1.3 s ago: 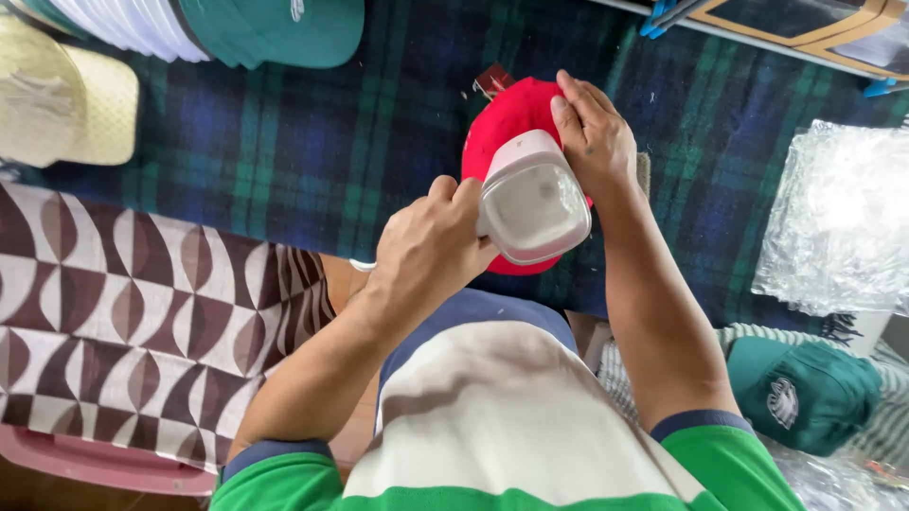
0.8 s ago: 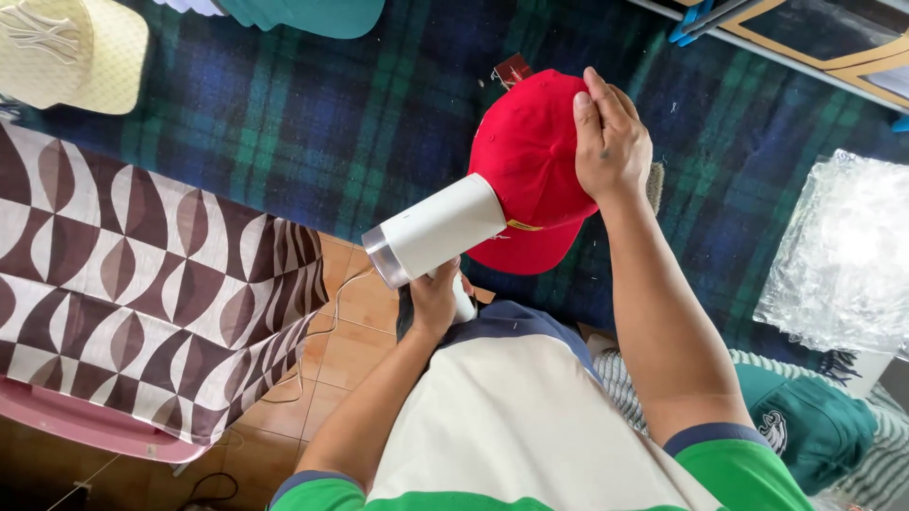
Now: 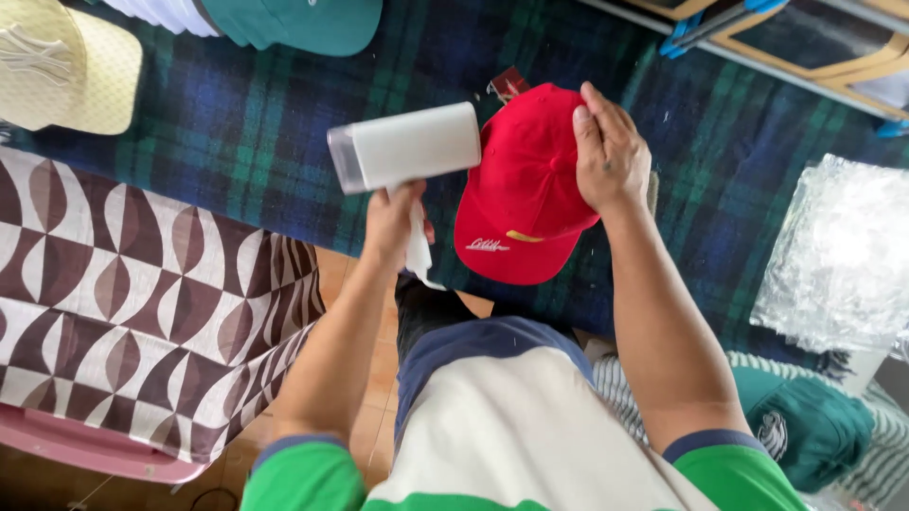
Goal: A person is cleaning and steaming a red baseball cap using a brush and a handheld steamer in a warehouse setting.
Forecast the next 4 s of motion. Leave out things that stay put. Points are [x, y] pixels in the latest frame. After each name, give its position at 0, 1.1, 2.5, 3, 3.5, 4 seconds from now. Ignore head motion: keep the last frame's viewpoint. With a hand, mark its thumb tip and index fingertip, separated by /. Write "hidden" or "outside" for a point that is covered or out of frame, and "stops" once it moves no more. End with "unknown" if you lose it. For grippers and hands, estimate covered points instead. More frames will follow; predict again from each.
red baseball cap: [528, 182] [538, 189] [536, 187] [535, 186] [582, 61] [592, 53]
white handheld steamer: [406, 153] [599, 16] [329, 106] stops
left hand: [421, 183]/[419, 185] [575, 66]/[544, 51] [383, 133]/[367, 138] [499, 142]/[481, 135] outside/[533, 8] [519, 15]/[521, 21]
right hand: [584, 108]/[587, 84] [618, 116]/[600, 103] [630, 209]/[630, 189] [611, 173]/[597, 164] [667, 34]/[644, 39] [708, 15]/[676, 26]

